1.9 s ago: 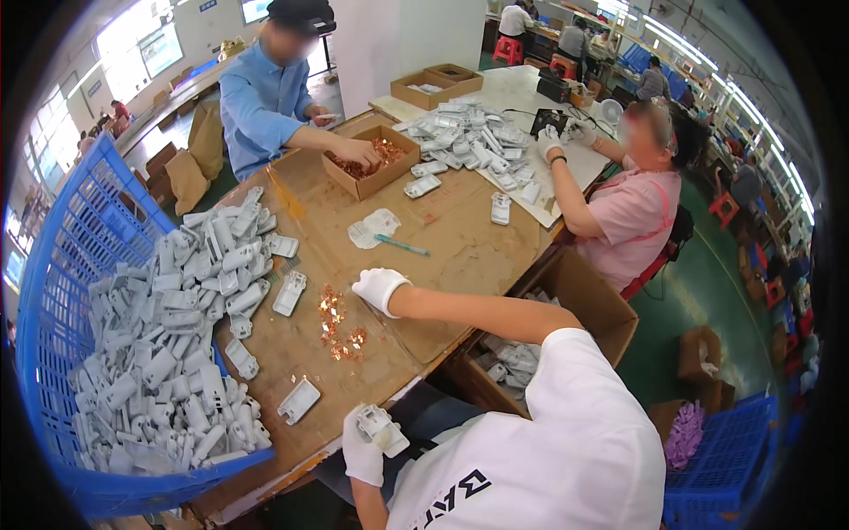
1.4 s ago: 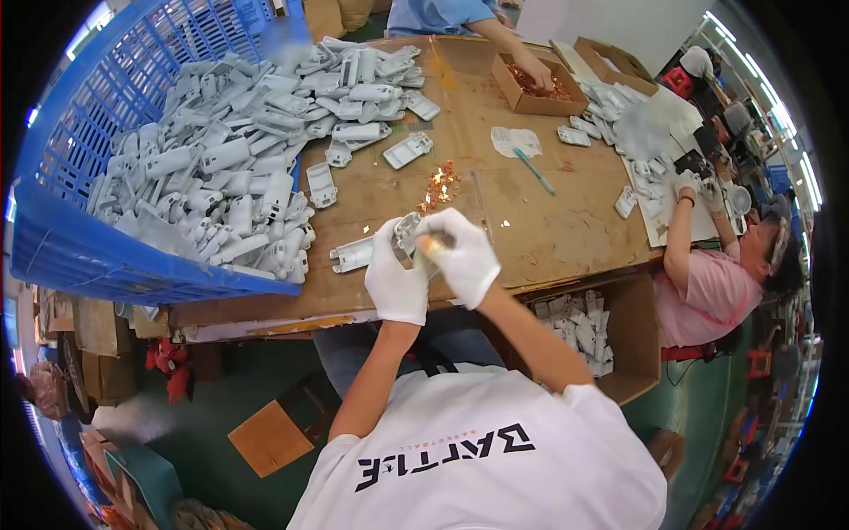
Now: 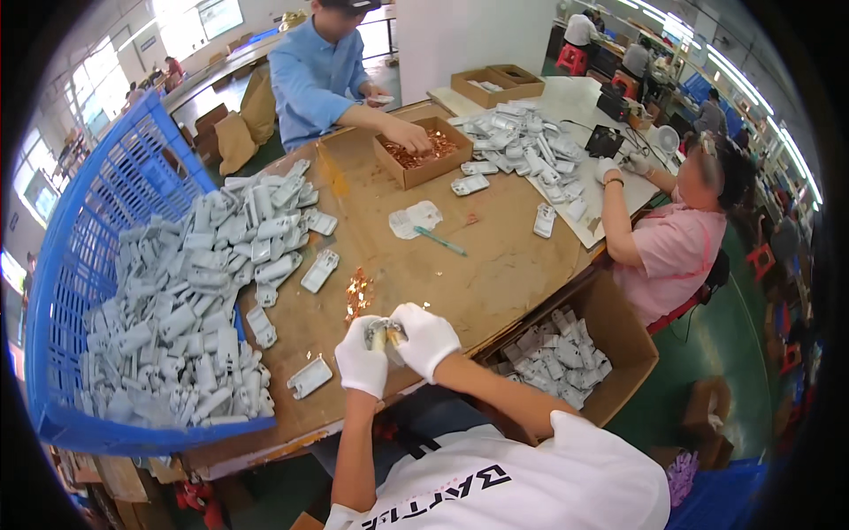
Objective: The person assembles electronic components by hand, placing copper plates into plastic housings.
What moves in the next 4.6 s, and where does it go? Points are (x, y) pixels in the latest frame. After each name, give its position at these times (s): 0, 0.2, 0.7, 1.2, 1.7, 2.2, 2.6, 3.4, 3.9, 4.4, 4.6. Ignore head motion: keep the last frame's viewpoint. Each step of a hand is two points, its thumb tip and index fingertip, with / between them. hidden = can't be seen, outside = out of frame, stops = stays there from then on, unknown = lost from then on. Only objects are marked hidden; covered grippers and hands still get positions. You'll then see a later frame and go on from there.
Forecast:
white plastic housing: (389, 339) (514, 186) (526, 180) stops
white plastic housing: (261, 326) (266, 323) (277, 318) (272, 289) (312, 325) (325, 325) (327, 333) (342, 354) (393, 377) (386, 320) (379, 302)
left hand: (380, 331)/(374, 317) (300, 309)/(283, 287) (303, 331)/(298, 326) (287, 311)/(290, 290) (303, 321)/(293, 318) (335, 332)/(319, 311) (338, 341)/(318, 329) (343, 363)/(327, 351) (375, 377)/(371, 367) (370, 317)/(368, 308) (373, 299)/(369, 293)
right hand: (398, 324)/(402, 318) (492, 185)/(498, 188) (388, 284)/(377, 281) (383, 276)/(380, 274) (393, 292)/(387, 287) (355, 294)/(352, 292) (332, 328)/(331, 320) (337, 346)/(337, 336) (385, 372)/(387, 362) (384, 317)/(380, 303) (385, 302)/(380, 283)

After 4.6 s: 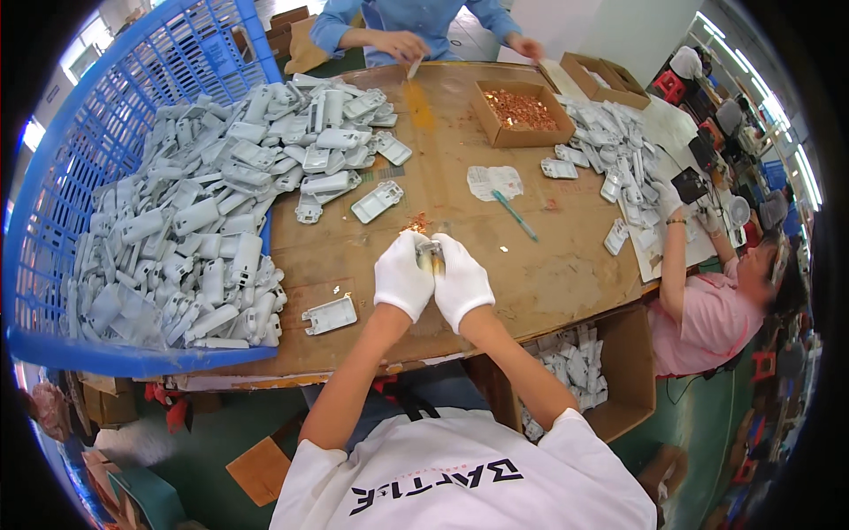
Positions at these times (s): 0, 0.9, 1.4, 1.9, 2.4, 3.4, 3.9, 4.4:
white plastic housing: (428, 257) (592, 187) stops
white plastic housing: (377, 201) (382, 202) (382, 305) (380, 369) (378, 374) (392, 360) (385, 309) (394, 326)
left hand: (426, 254)/(424, 247) (377, 214)/(371, 208) (383, 311)/(372, 273) (389, 370)/(384, 345) (381, 368)/(364, 342) (388, 361)/(381, 325) (384, 310)/(372, 283) (395, 331)/(380, 309)
right hand: (439, 262)/(439, 240) (467, 215)/(454, 216) (456, 229)/(443, 229) (458, 210)/(454, 205) (463, 213)/(458, 211) (443, 251)/(435, 243) (403, 298)/(399, 288) (397, 313)/(399, 300)

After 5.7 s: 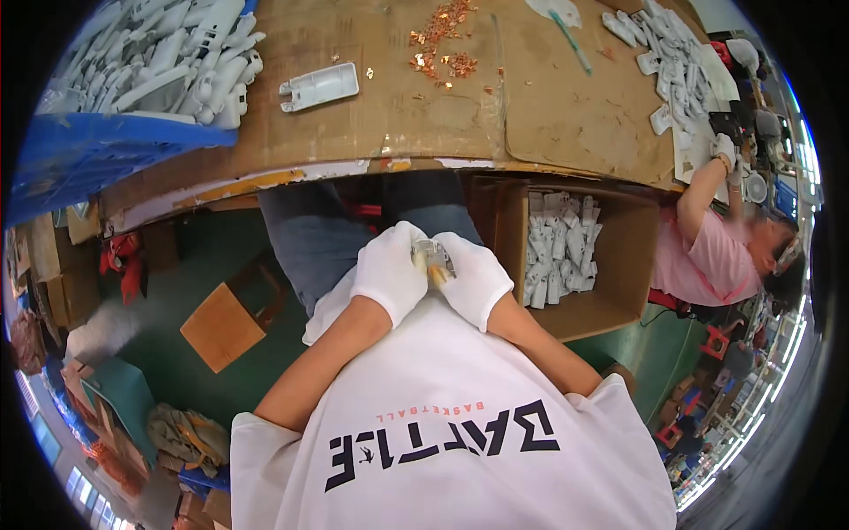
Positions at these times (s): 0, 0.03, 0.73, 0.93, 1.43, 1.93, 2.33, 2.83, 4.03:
white plastic housing: (430, 260) (431, 262) (432, 246) (401, 257) (408, 246) (468, 135) (629, 26) hidden hidden
white plastic housing: outside outside outside outside outside outside outside outside (438, 39)
left hand: (416, 251)/(417, 245) (415, 251)/(417, 245) (424, 255)/(426, 235) (410, 256)/(413, 240) (422, 247)/(425, 229) (455, 164)/(440, 123) (396, 35)/(402, 10) outside (414, 51)/(419, 47)
right hand: (436, 269)/(436, 254) (436, 269)/(436, 253) (445, 263)/(434, 247) (423, 262)/(417, 252) (422, 255)/(411, 237) (495, 121)/(491, 115) (603, 36)/(607, 21) (465, 34)/(456, 26) (457, 61)/(463, 49)

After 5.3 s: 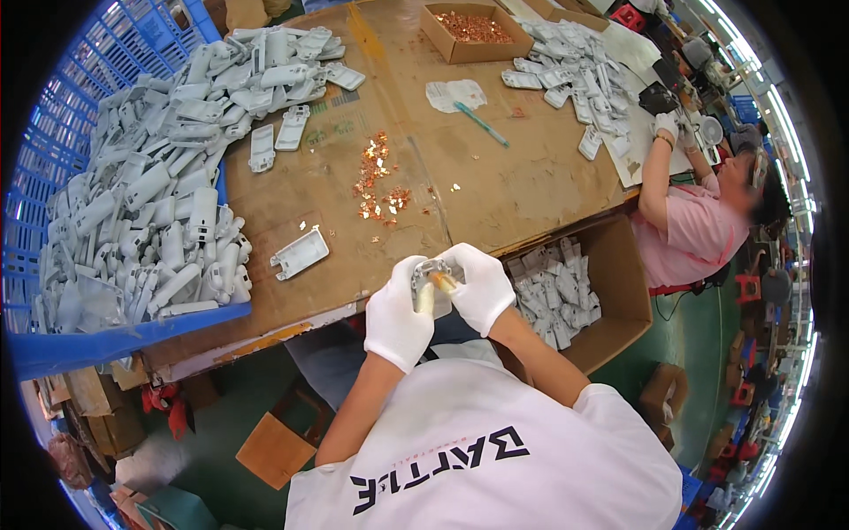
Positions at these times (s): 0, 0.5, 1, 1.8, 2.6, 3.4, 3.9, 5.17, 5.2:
white plastic housing: (432, 285) (444, 271) (422, 239) (432, 226) (415, 225) (406, 224) (406, 226) (530, 67) (530, 67)
left hand: (425, 285)/(421, 264) (423, 265)/(425, 247) (406, 229)/(403, 219) (405, 236)/(404, 216) (398, 235)/(394, 215) (383, 234)/(385, 214) (383, 237)/(384, 218) (375, 234)/(374, 210) (357, 241)/(355, 215)
right hand: (435, 275)/(438, 265) (442, 264)/(442, 246) (432, 273)/(437, 242) (414, 263)/(421, 229) (404, 261)/(407, 226) (394, 260)/(392, 234) (396, 261)/(389, 234) (524, 87)/(528, 73) (512, 98)/(512, 84)

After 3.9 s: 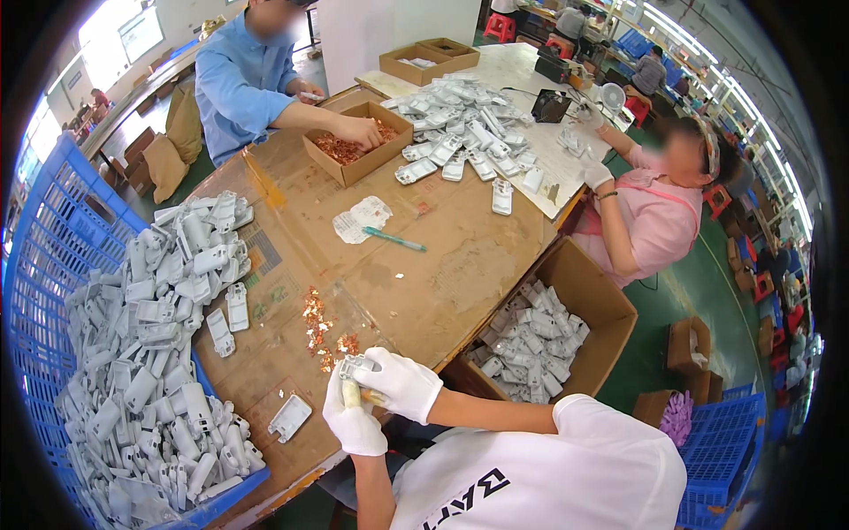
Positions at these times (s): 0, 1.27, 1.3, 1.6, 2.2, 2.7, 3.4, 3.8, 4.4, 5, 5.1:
white plastic housing: (358, 375) (418, 157) (418, 157) hidden hidden hidden hidden hidden hidden hidden hidden
white plastic housing: (237, 306) (237, 306) (237, 306) (237, 306) (237, 306) (235, 304) (261, 328) (278, 328) (349, 372) (379, 355) (380, 356)
left hand: (349, 379)/(344, 360) (342, 378)/(333, 359) (330, 389)/(319, 369) (311, 426)/(289, 401) (292, 423)/(295, 396) (262, 330)/(246, 308) (263, 342)/(245, 328) (268, 340)/(265, 330) (358, 374)/(330, 345) (379, 358)/(360, 344) (382, 356)/(363, 342)
right hand: (369, 393)/(354, 374) (420, 176)/(418, 161) (412, 194)/(407, 181) (412, 287)/(399, 285) (390, 329)/(378, 323) (377, 323)/(370, 317) (379, 334)/(371, 318) (388, 333)/(383, 325) (381, 328)/(376, 320) (384, 329)/(381, 322) (381, 336)/(378, 330)

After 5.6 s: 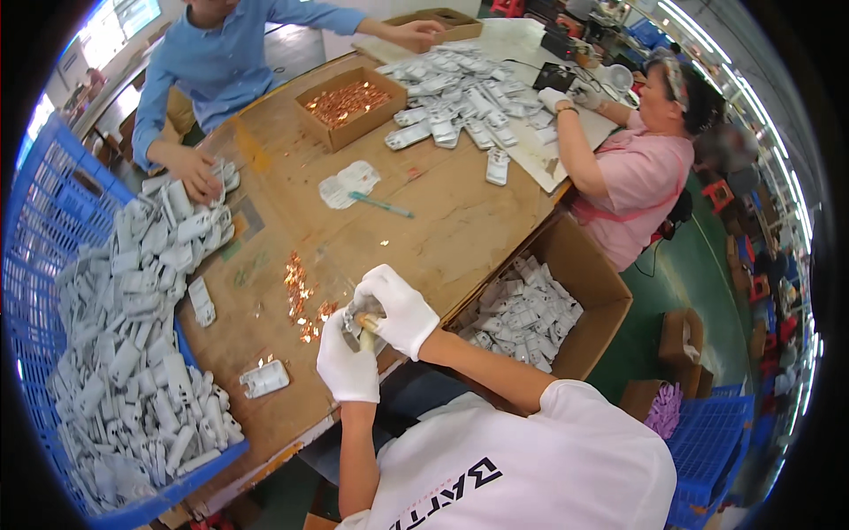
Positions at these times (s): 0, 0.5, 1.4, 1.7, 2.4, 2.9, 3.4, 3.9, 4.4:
white plastic housing: (363, 325) (375, 334) (379, 318) (362, 312) (385, 303) (369, 315) (348, 344) (341, 345) (360, 336)
left hand: (366, 331)/(350, 312) (368, 337)/(357, 316) (364, 307)/(360, 295) (357, 301)/(352, 297) (381, 305)/(383, 294) (365, 317)/(365, 309) (345, 337)/(342, 324) (347, 337)/(340, 325) (350, 323)/(357, 315)
right hand: (364, 317)/(359, 301) (374, 325)/(370, 315) (379, 307)/(371, 292) (380, 317)/(369, 289) (397, 329)/(397, 298) (381, 346)/(375, 315) (367, 369)/(353, 339) (355, 371)/(352, 351) (368, 356)/(360, 343)

